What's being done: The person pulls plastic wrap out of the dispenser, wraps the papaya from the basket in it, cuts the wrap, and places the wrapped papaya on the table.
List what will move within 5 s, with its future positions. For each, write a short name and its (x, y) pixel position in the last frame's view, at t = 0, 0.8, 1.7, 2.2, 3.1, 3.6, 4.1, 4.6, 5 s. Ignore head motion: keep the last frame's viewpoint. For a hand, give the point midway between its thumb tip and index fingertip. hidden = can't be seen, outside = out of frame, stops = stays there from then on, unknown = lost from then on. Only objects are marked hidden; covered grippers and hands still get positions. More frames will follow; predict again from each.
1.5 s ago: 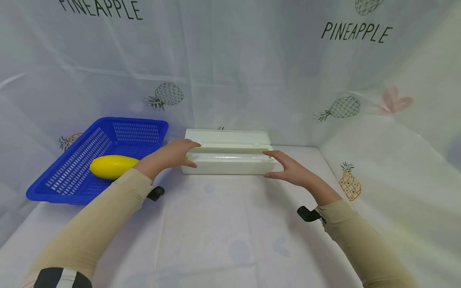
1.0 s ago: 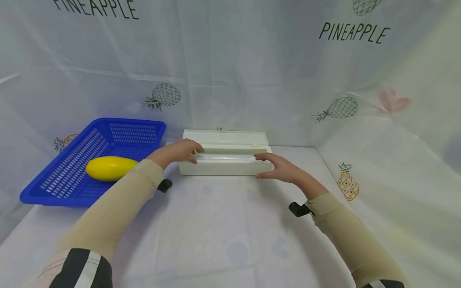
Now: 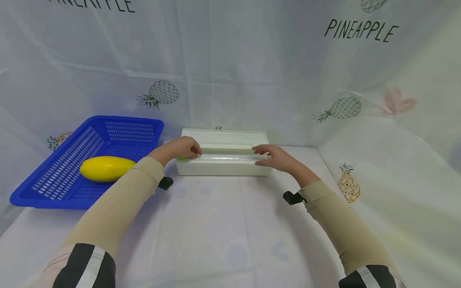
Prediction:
left hand: (198, 157) (199, 156) (201, 156) (197, 158) (196, 148) (195, 159) (192, 158) (191, 155) (191, 150)

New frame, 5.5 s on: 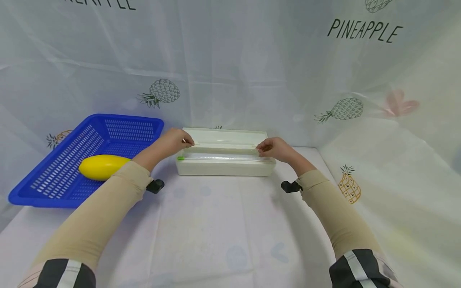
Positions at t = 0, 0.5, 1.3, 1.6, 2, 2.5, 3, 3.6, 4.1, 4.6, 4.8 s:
clear plastic wrap sheet: (225, 153) (227, 153) (227, 148) (227, 147) (227, 144) (227, 142) (227, 141) (229, 140) (229, 136) (229, 132) (229, 130)
left hand: (191, 147) (190, 144) (190, 137) (188, 133) (187, 130) (186, 125) (184, 121) (184, 120) (185, 116) (184, 107) (184, 103)
right hand: (260, 153) (262, 153) (266, 144) (267, 139) (272, 130) (276, 126) (279, 123) (281, 124) (280, 119) (282, 111) (283, 107)

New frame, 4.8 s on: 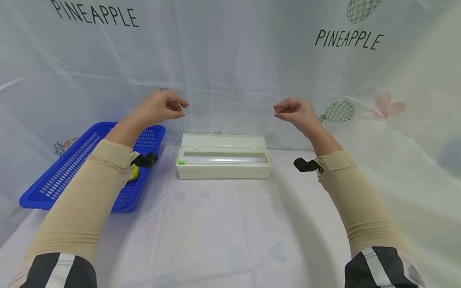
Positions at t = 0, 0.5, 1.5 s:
right hand: (276, 111) (279, 102) (291, 101)

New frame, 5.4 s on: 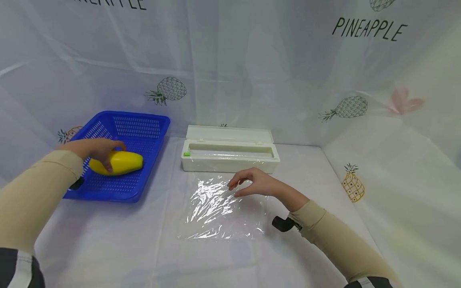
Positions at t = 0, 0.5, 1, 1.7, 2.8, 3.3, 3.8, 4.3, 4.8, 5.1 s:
yellow papaya: (116, 163) (126, 142) (181, 152) (228, 171) (230, 188) stops
left hand: (116, 163) (122, 143) (175, 155) (212, 168) (219, 187) (215, 183) (206, 203) (195, 239) (189, 235) (189, 236)
right hand: (232, 194) (226, 183) (225, 164) (246, 170) (246, 188) (249, 186) (260, 195) (271, 235) (275, 242) (274, 236)

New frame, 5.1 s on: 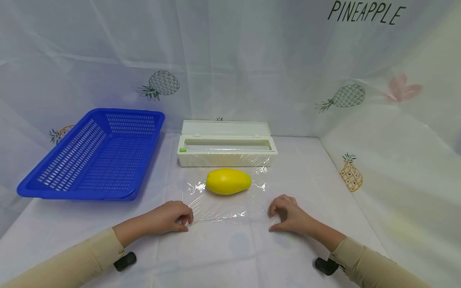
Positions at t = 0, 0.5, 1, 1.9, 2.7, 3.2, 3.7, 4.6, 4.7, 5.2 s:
yellow papaya: (228, 181) (228, 181) (228, 181) (228, 181) (227, 173) (228, 172) (228, 175) (228, 172) stops
clear plastic wrap sheet: (228, 197) (229, 198) (228, 188) (228, 174) (228, 170) (228, 171) (228, 172) (228, 169) stops
left hand: (188, 232) (187, 231) (181, 212) (187, 172) (195, 165) (198, 171) (200, 166) (226, 174) (225, 174) (225, 170)
right hand: (273, 229) (273, 232) (276, 214) (272, 175) (264, 168) (259, 177) (257, 172) (231, 170) stops

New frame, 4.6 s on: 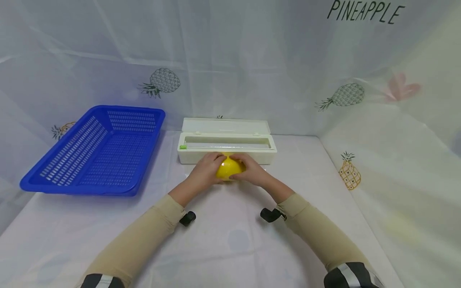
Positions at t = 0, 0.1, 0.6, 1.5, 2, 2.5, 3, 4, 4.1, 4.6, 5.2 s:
left hand: (225, 171) (224, 171) (224, 167) (221, 161) (222, 164) (223, 164) (222, 163) (225, 167) (225, 168) (222, 166) unknown
right hand: (231, 167) (230, 165) (229, 166) (235, 163) (234, 167) (245, 160) (234, 170) (235, 169) (235, 168) stops

